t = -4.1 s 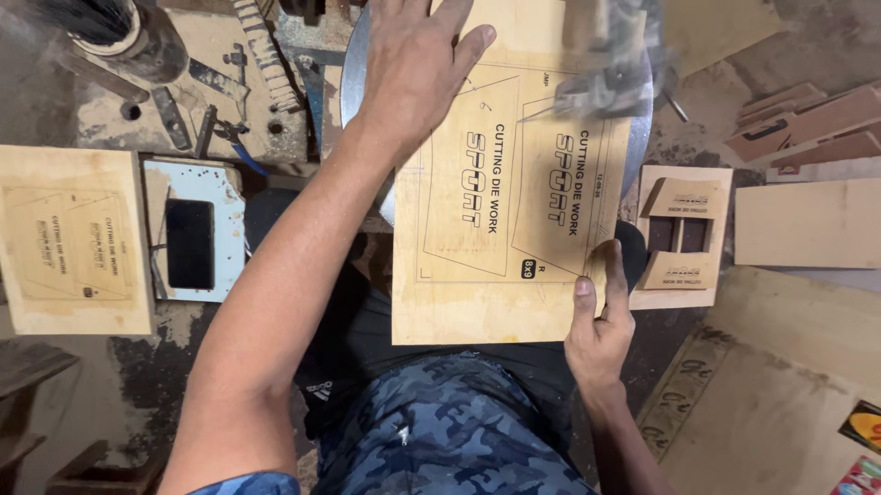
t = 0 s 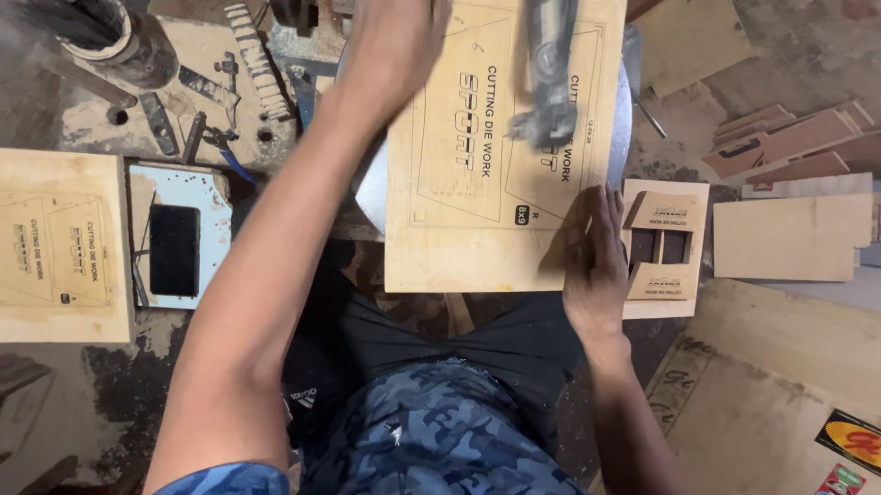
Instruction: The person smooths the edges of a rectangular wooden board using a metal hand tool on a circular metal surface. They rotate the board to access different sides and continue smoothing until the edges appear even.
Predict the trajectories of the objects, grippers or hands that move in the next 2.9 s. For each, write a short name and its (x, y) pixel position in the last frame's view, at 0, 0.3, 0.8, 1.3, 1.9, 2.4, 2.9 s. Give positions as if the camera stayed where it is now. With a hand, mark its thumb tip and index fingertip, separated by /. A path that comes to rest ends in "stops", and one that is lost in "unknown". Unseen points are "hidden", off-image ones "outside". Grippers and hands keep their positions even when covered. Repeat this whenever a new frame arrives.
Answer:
rectangular wooden board with printed cutting die patterns: (502, 110) (506, 100) (511, 92) (515, 84) (516, 81) (517, 73) (519, 67)
left hand: (447, 2)/outside (473, 95)/(459, 35) (476, 81)/(462, 13) (477, 73)/(468, 4) (473, 61)/outside (472, 54)/(464, 4) (477, 43)/(467, 15)
right hand: (573, 231)/(598, 189) (578, 222)/(603, 185) (579, 217)/(604, 180) (577, 213)/(604, 177) (578, 208)/(606, 169) (579, 205)/(608, 166) (582, 198)/(609, 158)

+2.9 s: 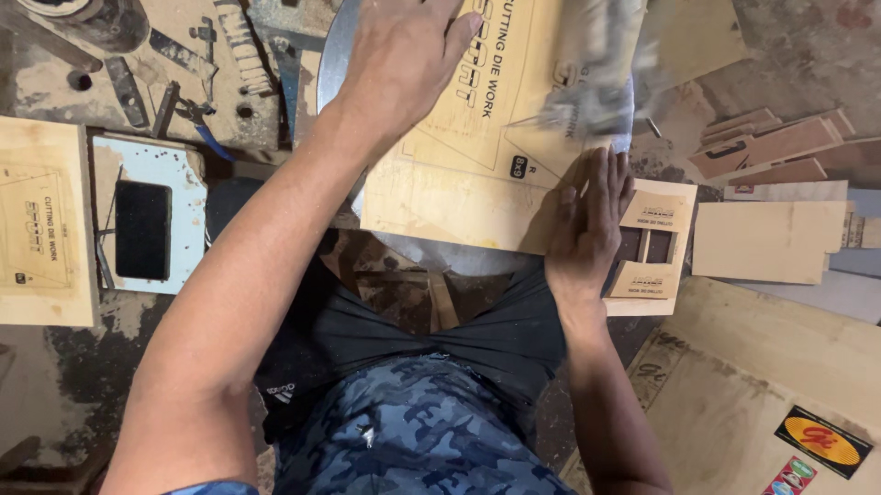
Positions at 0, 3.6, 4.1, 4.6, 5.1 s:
rectangular wooden board with printed cutting die patterns: (518, 52) (464, 74) (407, 139) (404, 128) (402, 126)
right hand: (572, 193)/(602, 154) (575, 136)/(638, 88) (571, 166)/(583, 141) (560, 163)/(580, 140) (561, 157)/(572, 137)

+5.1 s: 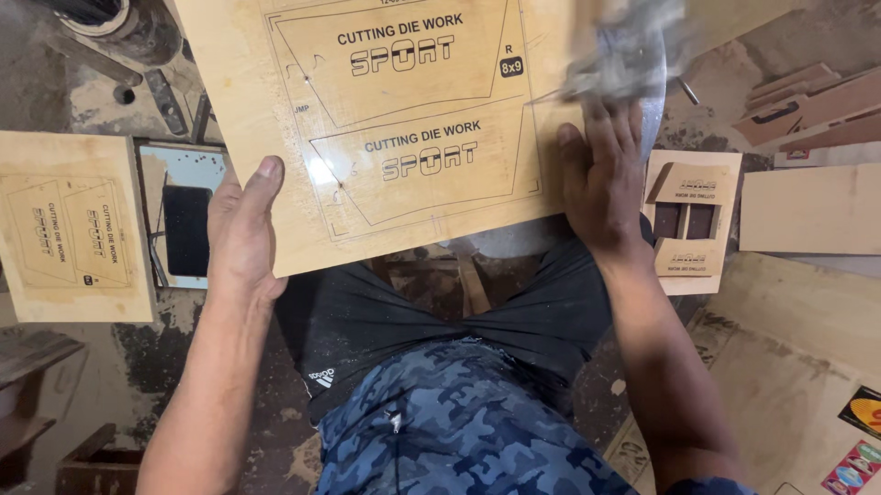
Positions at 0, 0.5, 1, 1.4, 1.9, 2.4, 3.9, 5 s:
rectangular wooden board with printed cutting die patterns: (401, 110) (397, 105) (397, 99) (396, 94) (399, 86) (397, 79) (398, 59) (395, 42)
left hand: (272, 163)/(283, 136) (270, 161)/(285, 137) (266, 154)/(279, 125) (264, 149)/(275, 121) (266, 140)/(279, 115) (264, 137)/(283, 116) (265, 116)/(282, 96) (261, 102)/(276, 80)
right hand: (567, 130)/(579, 108) (569, 126)/(574, 102) (573, 120)/(575, 100) (577, 118)/(576, 95) (579, 115)/(594, 68) (584, 109)/(577, 75) (563, 95)/(574, 72) (569, 68)/(577, 56)

